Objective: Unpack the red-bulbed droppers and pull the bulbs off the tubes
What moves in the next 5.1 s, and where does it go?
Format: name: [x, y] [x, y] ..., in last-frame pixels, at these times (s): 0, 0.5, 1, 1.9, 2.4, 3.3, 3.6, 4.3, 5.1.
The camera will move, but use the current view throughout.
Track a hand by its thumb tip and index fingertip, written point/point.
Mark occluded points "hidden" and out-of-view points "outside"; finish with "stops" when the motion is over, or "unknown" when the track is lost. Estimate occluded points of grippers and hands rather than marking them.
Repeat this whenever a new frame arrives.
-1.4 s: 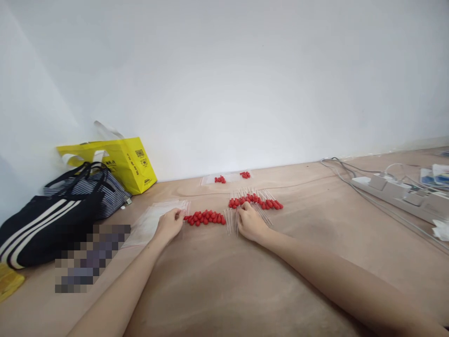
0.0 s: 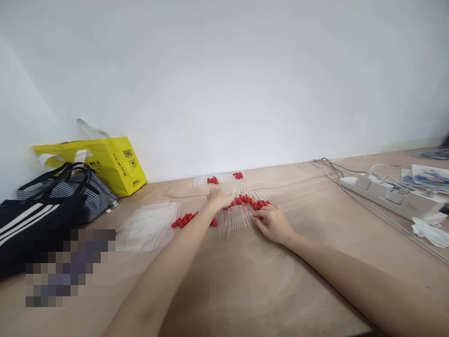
red rubber bulb: hidden [220, 245] [225, 244] [226, 246] [210, 239] [172, 221] hidden hidden hidden
clear dropper tube: hidden [234, 238] [236, 242] [235, 244] [241, 227] [241, 219] hidden hidden hidden
red rubber bulb: hidden hidden hidden hidden hidden hidden hidden [227, 204] [221, 236]
clear dropper tube: hidden hidden hidden hidden hidden hidden hidden [228, 196] [232, 230]
right hand: [256, 218]/[254, 221] [238, 247]/[235, 235] [234, 246]/[230, 243] [239, 242]/[238, 245] [249, 227]/[245, 228] [241, 217]/[241, 213] [221, 243]/[224, 229] [234, 230]/[232, 227] [240, 232]/[234, 222]

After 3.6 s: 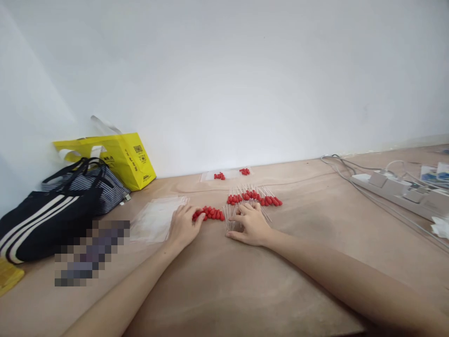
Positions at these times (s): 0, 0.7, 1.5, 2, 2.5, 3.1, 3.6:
red rubber bulb: hidden [233, 199] [228, 229] [231, 230] [235, 232] [234, 233] [201, 210]
clear dropper tube: hidden [235, 191] [240, 223] [241, 228] [244, 231] [243, 232] [250, 206]
left hand: [202, 212]/[201, 212] [231, 197]/[228, 194] [224, 230]/[223, 234] [231, 232]/[236, 225] [233, 233]/[237, 232] [228, 231]/[236, 234] [207, 214]/[211, 210]
right hand: [229, 236]/[231, 223] [241, 224]/[239, 221] [247, 226]/[241, 216] [246, 227]/[238, 226] [244, 230]/[242, 232] [246, 231]/[244, 233] [256, 215]/[247, 210]

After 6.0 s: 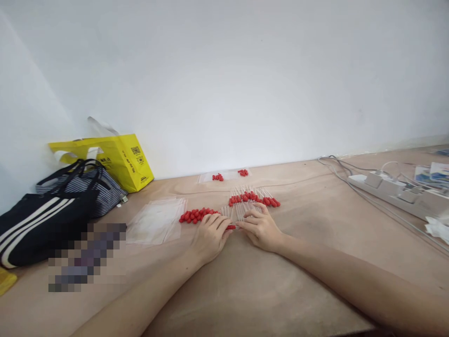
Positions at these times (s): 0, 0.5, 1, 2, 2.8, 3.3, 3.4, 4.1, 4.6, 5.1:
red rubber bulb: [230, 227] [232, 232] [231, 235] [195, 203] hidden hidden hidden hidden hidden hidden
clear dropper tube: [241, 226] [240, 232] [240, 234] [232, 216] hidden hidden hidden hidden hidden hidden
red rubber bulb: hidden hidden hidden hidden [227, 203] [220, 193] [218, 191] [230, 223] [233, 225] [234, 230]
clear dropper tube: hidden hidden hidden hidden [229, 194] [223, 187] [221, 185] [240, 222] [241, 224] [243, 229]
left hand: [231, 230]/[229, 230] [228, 231]/[234, 233] [225, 232]/[234, 235] [200, 205]/[198, 203] [229, 198]/[225, 201] unknown
right hand: [241, 228]/[235, 228] [242, 230]/[242, 234] [243, 232]/[243, 236] [234, 214]/[233, 217] [257, 226]/[256, 229] [255, 225]/[254, 229] [255, 224]/[253, 225] [242, 224]/[240, 223] [244, 224]/[237, 221] [246, 227]/[243, 230]

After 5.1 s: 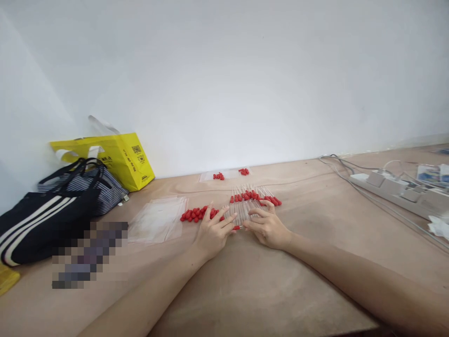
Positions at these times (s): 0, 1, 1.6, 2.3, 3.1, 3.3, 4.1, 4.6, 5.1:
red rubber bulb: [236, 228] [234, 231] [214, 203] hidden hidden hidden hidden hidden hidden
clear dropper tube: [244, 227] [241, 229] [244, 212] hidden hidden hidden hidden hidden hidden
red rubber bulb: hidden hidden hidden [232, 199] [223, 228] [230, 228] [235, 226] [236, 226] [226, 224]
clear dropper tube: hidden hidden hidden [233, 192] [237, 224] [241, 225] [243, 225] [244, 226] [251, 218]
left hand: [235, 228]/[237, 228] [227, 229]/[233, 232] [211, 207]/[216, 199] [232, 197]/[226, 202] [222, 229]/[221, 232] [230, 228]/[229, 229] [231, 226]/[238, 224] [226, 229]/[237, 228] [222, 225]/[228, 224]
right hand: [248, 226]/[244, 228] [252, 227]/[248, 231] [250, 212]/[241, 211] [249, 214]/[245, 214] [246, 226]/[241, 219] [243, 224]/[238, 226] [244, 224]/[240, 225] [246, 225]/[242, 226] [252, 218]/[248, 217]

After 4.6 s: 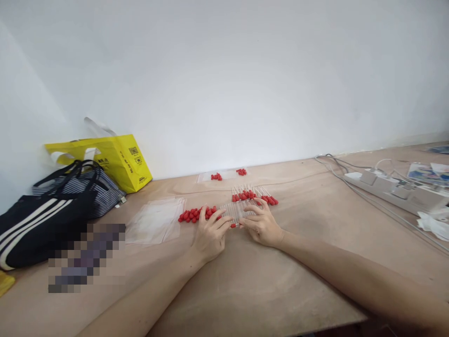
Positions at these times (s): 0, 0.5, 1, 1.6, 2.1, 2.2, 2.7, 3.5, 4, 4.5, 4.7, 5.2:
red rubber bulb: [233, 226] [224, 224] [207, 212] [204, 201] hidden hidden hidden hidden hidden hidden hidden hidden
clear dropper tube: [241, 226] [248, 217] [244, 205] [236, 214] hidden hidden hidden hidden hidden hidden hidden hidden
red rubber bulb: hidden hidden hidden hidden hidden hidden [246, 188] [225, 225] [230, 225] [232, 228] [231, 228] [216, 221]
clear dropper tube: hidden hidden hidden hidden hidden hidden [251, 185] [236, 221] [238, 224] [240, 227] [239, 227] [245, 212]
left hand: [224, 229]/[234, 228] [219, 225]/[225, 224] [209, 213]/[213, 206] [207, 203]/[205, 202] [226, 195]/[222, 200] [235, 195]/[231, 199] [248, 188]/[243, 193] [225, 226]/[225, 223] [229, 226]/[234, 223] [227, 227]/[234, 227] [226, 228]/[232, 229] [214, 224]/[217, 223]
right hand: [243, 224]/[239, 226] [249, 218]/[246, 216] [249, 208]/[239, 203] [240, 211]/[236, 212] [255, 219]/[253, 221] [254, 219]/[254, 221] [256, 216]/[255, 219] [237, 222]/[232, 223] [241, 223]/[237, 224] [243, 224]/[240, 228] [243, 224]/[240, 228] [251, 214]/[247, 213]

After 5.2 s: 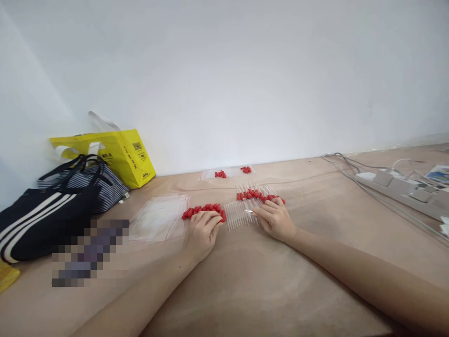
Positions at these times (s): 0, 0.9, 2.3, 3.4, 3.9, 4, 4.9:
red rubber bulb: [220, 220] [189, 200] hidden hidden hidden hidden hidden
clear dropper tube: [250, 212] [239, 213] hidden hidden hidden hidden hidden
red rubber bulb: hidden hidden [228, 191] [233, 224] [233, 227] [231, 229] [196, 196]
clear dropper tube: hidden hidden [235, 185] [242, 223] [241, 227] [239, 228] [237, 211]
left hand: [218, 223]/[222, 222] [197, 200]/[193, 199] [228, 195]/[225, 191] [231, 225]/[236, 223] [229, 227]/[234, 230] [228, 229]/[234, 231] [199, 197]/[198, 191]
right hand: [257, 214]/[253, 212] [242, 211]/[243, 211] [262, 224]/[258, 224] [245, 222]/[240, 222] [246, 224]/[242, 226] [245, 224]/[241, 227] [242, 210]/[236, 212]

